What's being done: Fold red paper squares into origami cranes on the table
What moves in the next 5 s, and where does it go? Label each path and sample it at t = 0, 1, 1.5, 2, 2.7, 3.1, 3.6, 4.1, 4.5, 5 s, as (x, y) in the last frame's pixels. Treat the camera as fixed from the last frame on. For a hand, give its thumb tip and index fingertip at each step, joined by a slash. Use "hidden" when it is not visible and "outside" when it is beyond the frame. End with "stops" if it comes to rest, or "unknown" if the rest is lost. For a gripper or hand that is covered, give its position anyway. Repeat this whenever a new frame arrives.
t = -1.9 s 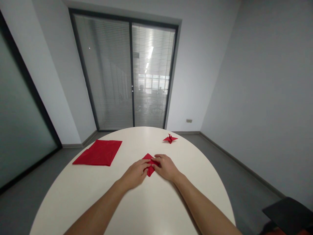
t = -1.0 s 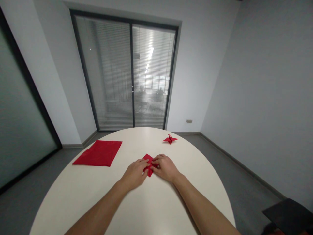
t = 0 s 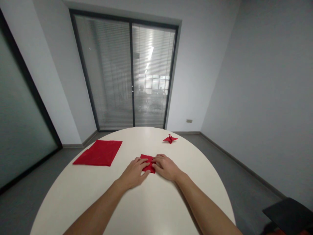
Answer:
left hand: (150, 171)/(152, 164) (147, 172)/(152, 163) (147, 172)/(149, 163) (145, 171)/(147, 164) (144, 163)/(146, 162) (143, 162)/(144, 164) (142, 164)/(146, 164) (145, 165)/(148, 165) (147, 170)/(148, 165) (149, 172)/(149, 165)
right hand: (154, 165)/(151, 163) (153, 169)/(147, 163) (153, 170)/(149, 166) (154, 168)/(151, 170) (153, 167)/(153, 168) (154, 167)/(154, 169) (155, 166)/(150, 166) (153, 168)/(146, 167) (152, 171)/(147, 165) (153, 170)/(147, 164)

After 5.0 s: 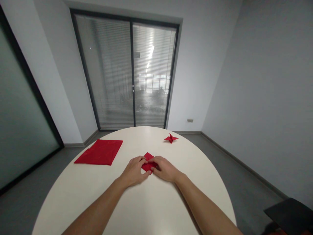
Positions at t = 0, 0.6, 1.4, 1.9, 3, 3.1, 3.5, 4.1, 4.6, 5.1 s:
left hand: (149, 171)/(149, 164) (148, 171)/(150, 162) (149, 168)/(150, 158) (147, 167)/(149, 164) (144, 161)/(145, 161) (144, 160)/(145, 161) (143, 160)/(143, 160) (147, 158)/(146, 160) stops
right hand: (154, 169)/(148, 163) (154, 169)/(149, 162) (156, 165)/(152, 155) (159, 166)/(153, 164) (158, 161)/(157, 159) (157, 160)/(157, 158) (156, 159)/(156, 156) (155, 158)/(156, 156) (157, 162)/(155, 154) (157, 160)/(155, 153)

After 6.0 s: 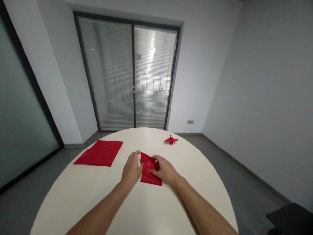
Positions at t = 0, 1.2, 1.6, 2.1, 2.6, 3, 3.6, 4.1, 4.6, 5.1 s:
partly folded red origami paper: (150, 170) (149, 169) (148, 169) (148, 171) (147, 170) (146, 168) (148, 168) (148, 168) (149, 165) (151, 162)
left hand: (140, 162)/(140, 152) (145, 168)/(149, 161) (142, 165)/(142, 157) (144, 164)/(149, 154) (144, 167)/(145, 159) (137, 164)/(135, 155) (144, 168)/(145, 159) (144, 167)/(141, 158) (145, 165)/(147, 158) (144, 164)/(145, 163)
right hand: (151, 172)/(151, 159) (147, 176)/(146, 162) unknown

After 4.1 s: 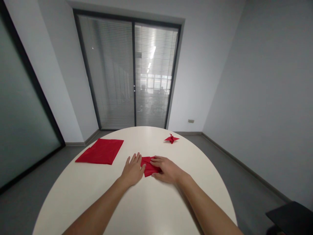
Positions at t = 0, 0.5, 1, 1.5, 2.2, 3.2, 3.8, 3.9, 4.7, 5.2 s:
partly folded red origami paper: (149, 166) (150, 162) (152, 160) (152, 157) (152, 163) stops
left hand: (144, 164)/(142, 156) (146, 163)/(148, 156) (145, 162)/(146, 161) (146, 158)/(146, 158) (143, 159)/(141, 159) (146, 165)/(150, 164) (151, 170)/(150, 168) (151, 169)/(150, 167) (147, 163)/(149, 164) (146, 163)/(148, 163)
right hand: (153, 177)/(148, 164) (155, 166)/(153, 168) (159, 156)/(157, 160) (159, 155)/(158, 155) (158, 159)/(159, 162) (153, 173)/(149, 165) (154, 167)/(152, 169) (154, 166)/(152, 168) (156, 166)/(152, 163) (157, 166)/(150, 163)

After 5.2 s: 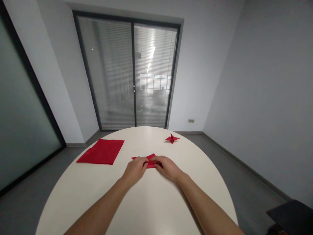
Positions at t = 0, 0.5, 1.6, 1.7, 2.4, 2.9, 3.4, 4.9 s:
left hand: (146, 163)/(149, 163) (146, 166)/(149, 161) (148, 166)/(149, 165) (148, 166)/(149, 164) (147, 167)/(152, 161) (147, 167)/(152, 161) (148, 171)/(153, 162) (150, 173)/(155, 167)
right hand: (157, 166)/(151, 162) (157, 165)/(153, 167) (155, 170)/(151, 170) (156, 170)/(150, 170) (160, 168)/(150, 167) (161, 168)/(150, 166) (158, 164)/(153, 156) (154, 169)/(153, 164)

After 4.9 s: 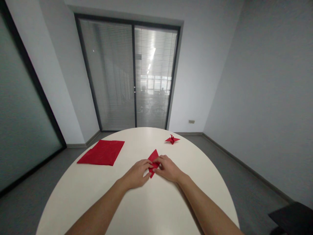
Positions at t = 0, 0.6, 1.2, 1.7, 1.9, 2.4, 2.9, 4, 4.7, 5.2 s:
left hand: (150, 174)/(155, 168) (151, 174)/(156, 168) (150, 175)/(155, 169) (150, 174)/(155, 168) (150, 176)/(155, 167) (151, 170)/(155, 158) (150, 168)/(152, 156) (147, 164)/(149, 165) (144, 163)/(145, 165) (144, 163)/(146, 162)
right hand: (154, 170)/(153, 165) (154, 173)/(152, 160) (159, 162)/(156, 158) (154, 176)/(152, 159) (155, 176)/(151, 160) (156, 165)/(154, 162) (161, 168)/(157, 167) (160, 164)/(156, 155) (157, 162)/(156, 160) (158, 162)/(156, 155)

